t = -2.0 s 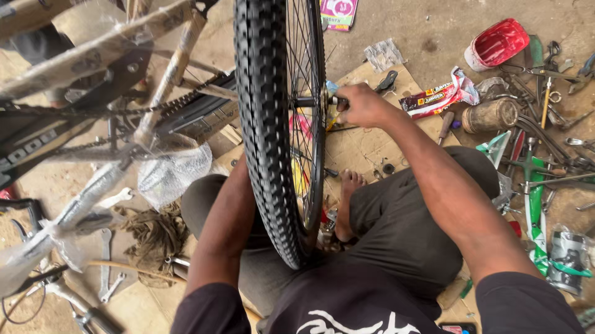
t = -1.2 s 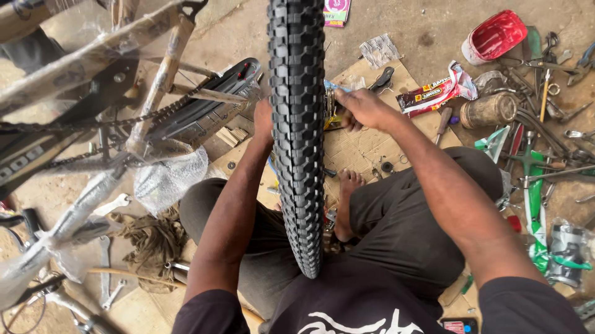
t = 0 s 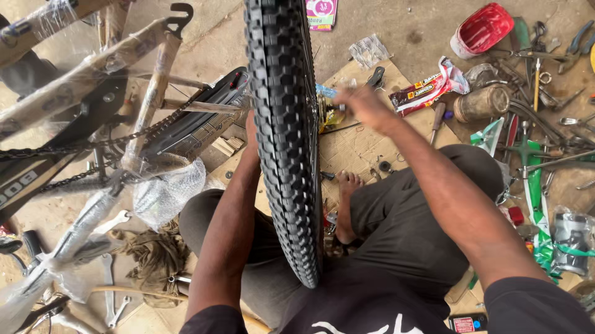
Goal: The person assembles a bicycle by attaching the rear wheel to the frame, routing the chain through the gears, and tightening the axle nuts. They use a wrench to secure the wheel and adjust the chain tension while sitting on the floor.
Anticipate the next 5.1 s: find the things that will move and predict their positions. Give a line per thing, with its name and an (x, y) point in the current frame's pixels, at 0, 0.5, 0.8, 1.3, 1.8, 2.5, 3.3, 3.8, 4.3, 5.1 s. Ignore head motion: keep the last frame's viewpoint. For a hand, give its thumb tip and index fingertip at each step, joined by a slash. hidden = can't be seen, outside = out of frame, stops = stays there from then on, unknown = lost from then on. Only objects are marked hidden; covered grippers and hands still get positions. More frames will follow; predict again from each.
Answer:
bicycle rear wheel with knobby tire and sprocket: (290, 107) (294, 107) (298, 110) (296, 108) (294, 108) (331, 107) (349, 102) (343, 101) (340, 104) (340, 107)
small metal axle nut: hidden (343, 105) (347, 107) (350, 105) (356, 117) hidden hidden hidden hidden hidden
left hand: (282, 102)/(276, 103) (286, 104)/(273, 106) (287, 105)/(278, 108) (283, 103)/(276, 106) (282, 102)/(276, 105) (242, 83)/(263, 71) (289, 95)/(274, 101) (288, 91)/(268, 98) (282, 85)/(264, 92) (280, 90)/(286, 95)
right hand: (343, 83)/(337, 100) (340, 101)/(339, 106) (345, 104)/(342, 98) (349, 107)/(344, 98) (345, 96)/(339, 103) (351, 118)/(342, 105) (359, 116)/(357, 101) (355, 112)/(354, 97) (348, 106)/(347, 92) (348, 105)/(349, 91)

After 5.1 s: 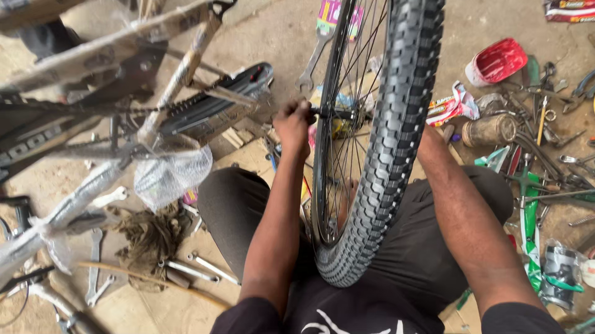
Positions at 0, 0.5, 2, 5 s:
bicycle rear wheel with knobby tire and sprocket: (358, 114) (364, 113) (348, 108) (292, 79)
left hand: (304, 89)/(308, 96) (306, 95)/(306, 105) (288, 94)/(286, 98) (271, 72)/(261, 76)
right hand: (366, 113)/(368, 101) (368, 117)/(371, 106) (362, 118)/(371, 90) (261, 164)/(261, 152)

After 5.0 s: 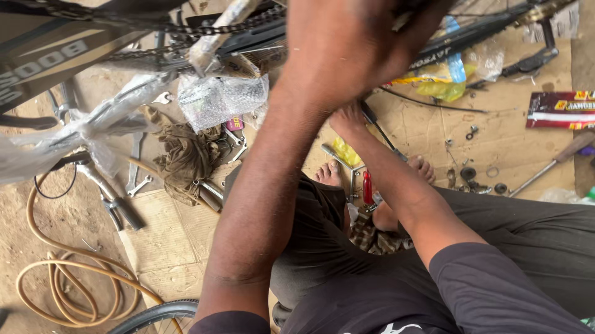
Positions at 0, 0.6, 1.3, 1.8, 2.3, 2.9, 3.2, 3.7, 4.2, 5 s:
bicycle rear wheel with knobby tire and sprocket: (474, 28) (452, 11) (537, 37) outside (573, 28) (565, 37) outside outside outside (561, 59)
left hand: (440, 2)/(417, 6) outside (520, 64)/outside (510, 129)/(522, 36) (523, 188)/(543, 115) (494, 196)/(504, 138) (494, 193)/(500, 136) (553, 165)/(547, 105) outside outside/(453, 3)
right hand: (324, 103)/(328, 87) (296, 118)/(299, 102) (444, 101)/(446, 95) (592, 10)/outside outside/(592, 8) (573, 11)/outside (583, 20)/(568, 26) unknown

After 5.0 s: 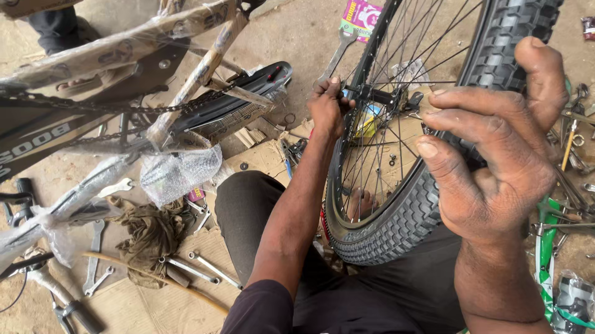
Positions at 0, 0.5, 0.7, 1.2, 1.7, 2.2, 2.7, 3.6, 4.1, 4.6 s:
bicycle rear wheel with knobby tire and sprocket: (395, 98) (388, 100) (390, 100) (390, 94) (395, 75) (389, 48) (458, 44) (468, 34) (434, 31) (399, 28)
plastic-wrapped bicycle frame: (110, 100) (110, 100) (110, 100) (110, 100) (110, 100) (110, 100) (89, 144) (76, 209) (48, 231) (48, 231)
black bicycle chain: (153, 109) (153, 109) (153, 109) (153, 109) (153, 109) (153, 109) (153, 109) (153, 109) (153, 109) (145, 161)
left hand: (336, 72)/(338, 80) (342, 72)/(345, 81) (350, 75)/(352, 82) (315, 62)/(315, 67) (429, 238)/(410, 171) (266, 26)/outside (248, 51)/(224, 59) (271, 44)/(238, 12) (251, 129)/(250, 111) (169, 170)/(155, 171)
right hand: (418, 140)/(431, 125) (421, 141)/(427, 129) (422, 137)/(426, 128) (533, 1)/outside outside outside outside outside/(468, 9) unknown

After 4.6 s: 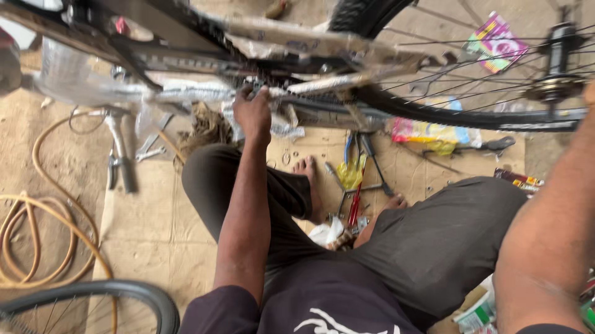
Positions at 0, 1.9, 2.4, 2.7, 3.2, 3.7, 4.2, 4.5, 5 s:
bicycle rear wheel with knobby tire and sprocket: (553, 60) hidden (446, 3) outside outside outside outside outside (417, 16)
plastic-wrapped bicycle frame: (223, 63) (223, 63) (223, 63) (238, 70) (208, 21) (218, 38) (219, 27) (228, 28) (245, 52)
black bicycle chain: (244, 74) (268, 81) (262, 71) (286, 66) stops
left hand: (262, 89)/(249, 85) (306, 84)/(301, 90) (314, 103)/(299, 98) (391, 79)/(386, 57) (395, 79)/(384, 59) (434, 91)/(420, 101) (415, 68)/(407, 81) (408, 78)/(400, 79) (406, 88)/(396, 94)

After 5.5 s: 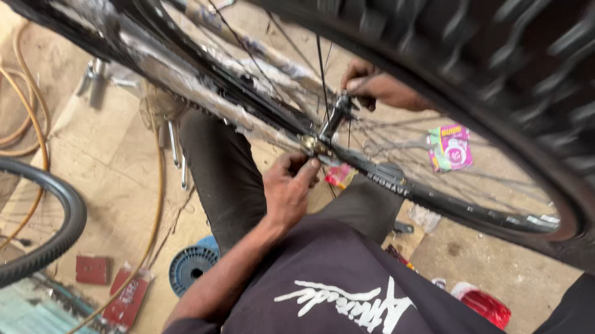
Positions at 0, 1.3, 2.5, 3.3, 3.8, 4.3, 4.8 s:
bicycle rear wheel with knobby tire and sprocket: (335, 121) (334, 121) (344, 118) stops
left hand: (316, 161)/(312, 160) (315, 164)/(315, 159) (318, 165)/(322, 152) (319, 161)/(332, 147) (317, 162)/(331, 149) stops
right hand: (363, 114)/(355, 108) (356, 98)/(346, 97) (337, 160)/(325, 153) (342, 155)/(324, 149) (332, 160)/(324, 150) (331, 157)/(329, 150) (333, 155)/(333, 148)

